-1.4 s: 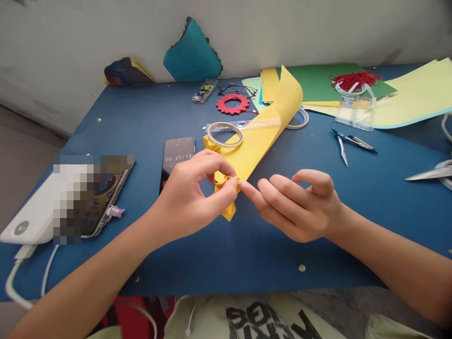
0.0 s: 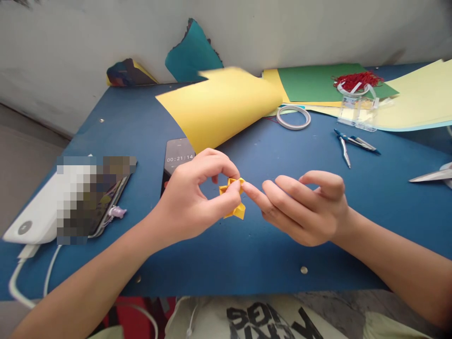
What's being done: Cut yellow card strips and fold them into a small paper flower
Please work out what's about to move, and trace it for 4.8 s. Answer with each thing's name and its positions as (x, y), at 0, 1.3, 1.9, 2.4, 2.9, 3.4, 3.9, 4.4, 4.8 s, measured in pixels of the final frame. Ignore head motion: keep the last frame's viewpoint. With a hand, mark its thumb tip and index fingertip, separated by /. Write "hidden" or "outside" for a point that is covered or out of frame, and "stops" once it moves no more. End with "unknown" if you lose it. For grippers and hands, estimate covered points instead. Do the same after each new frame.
folded yellow paper piece: (235, 200) (236, 200) (238, 202) (252, 199) (256, 203) (246, 185) (252, 186) (246, 185) (245, 185)
left hand: (235, 184)/(238, 190) (235, 184)/(238, 190) (237, 184)/(237, 194) (249, 191)/(252, 195) (250, 192)/(252, 201) (240, 180)/(244, 187) (243, 190)/(248, 192) (241, 187)/(239, 193) (238, 186)/(238, 187)
right hand: (259, 200)/(246, 191) (258, 205)/(249, 194) (261, 203)/(261, 203) (257, 188)/(257, 193) (258, 193)/(255, 189) (253, 189)/(252, 181) (259, 184)/(251, 173) (260, 186)/(247, 181) (258, 191)/(244, 181)

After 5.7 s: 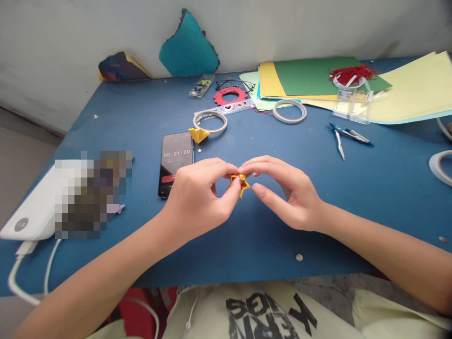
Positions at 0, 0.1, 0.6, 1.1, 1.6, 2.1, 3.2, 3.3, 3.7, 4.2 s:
left hand: (237, 180)/(243, 179) (238, 181)/(244, 181) (236, 181)/(241, 186) (243, 185)/(245, 191) (236, 179)/(240, 184) (238, 181)/(244, 182) (240, 184)/(243, 187) (239, 182)/(242, 185) (237, 178)/(239, 180) (234, 173)/(237, 189)
right hand: (256, 188)/(240, 176) (260, 186)/(239, 178) (253, 191)/(240, 182) (250, 193)/(239, 187) (247, 182)/(242, 181) (249, 181)/(243, 179) (254, 184)/(245, 180) (255, 183)/(245, 178) (253, 182)/(238, 181) (243, 191)/(243, 166)

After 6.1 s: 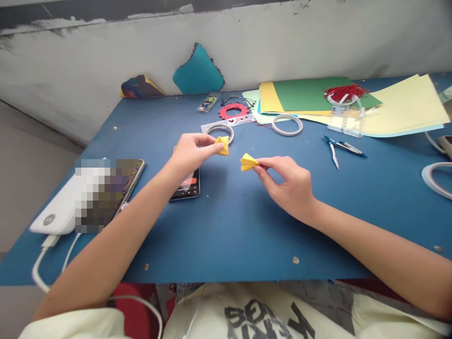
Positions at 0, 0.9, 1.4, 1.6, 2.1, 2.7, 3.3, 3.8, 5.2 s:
folded yellow paper piece: (249, 163) (254, 163) (253, 165) (255, 163) (255, 165) (251, 165) (246, 166) (248, 158) (270, 172)
folded yellow paper piece: (222, 145) (245, 171) (243, 168) (246, 170) (244, 172) (244, 173) (240, 174) (242, 168) (251, 186)
left hand: (224, 147)/(223, 149) (243, 160)/(250, 161) (247, 167)/(253, 164) (248, 169)/(254, 166) (244, 167)/(252, 163) (245, 164)/(252, 164) (237, 158)/(246, 162) (221, 155)/(240, 157) (249, 175)/(253, 168)
right hand: (258, 169)/(254, 165) (259, 164)/(258, 160) (256, 171)/(255, 163) (257, 168)/(257, 165) (257, 169)/(251, 159) (254, 170)/(249, 163) (262, 169)/(251, 163) (247, 182)/(250, 150) (257, 164)/(250, 153)

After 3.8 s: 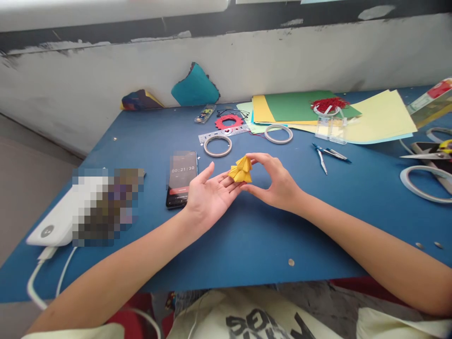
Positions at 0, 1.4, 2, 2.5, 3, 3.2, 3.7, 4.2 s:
folded yellow paper piece: (244, 166) (263, 178) (261, 186) (245, 186) (243, 179) (248, 176) (248, 172) (248, 171)
folded yellow paper piece: (238, 175) (247, 191) (245, 185) (242, 189) (236, 178) (240, 176) (243, 173) (243, 173)
left hand: (218, 163)/(236, 165) (244, 181)/(248, 174) (247, 193)/(248, 180) (244, 194)/(246, 177) (248, 181)/(246, 176) (249, 178)/(247, 173) (243, 172)/(245, 170) (240, 172)/(239, 168)
right hand: (243, 188)/(245, 158) (252, 171)/(246, 161) (258, 185)/(257, 183) (248, 187)/(244, 186) (247, 191)/(238, 178) (248, 186)/(242, 167) (246, 187)/(244, 160) (248, 177)/(247, 157)

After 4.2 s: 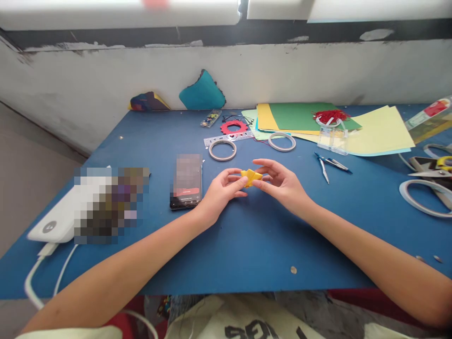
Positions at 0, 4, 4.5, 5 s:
folded yellow paper piece: (249, 178) (222, 144) stops
left hand: (246, 177)/(244, 173) (255, 209)/(251, 217) (255, 200)/(255, 208) (270, 205)/(247, 208)

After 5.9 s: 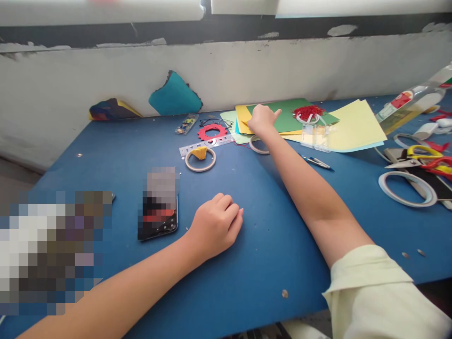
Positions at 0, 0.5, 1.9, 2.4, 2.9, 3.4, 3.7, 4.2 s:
yellow card sheet: (244, 119) (246, 118) (215, 184) (249, 210) (251, 212) (256, 231) stops
left hand: (240, 211)/(233, 221) (238, 212)/(233, 223) (235, 216)/(255, 202) (256, 252)/(259, 233) (272, 255)/(266, 227) (262, 237)/(266, 207) stops

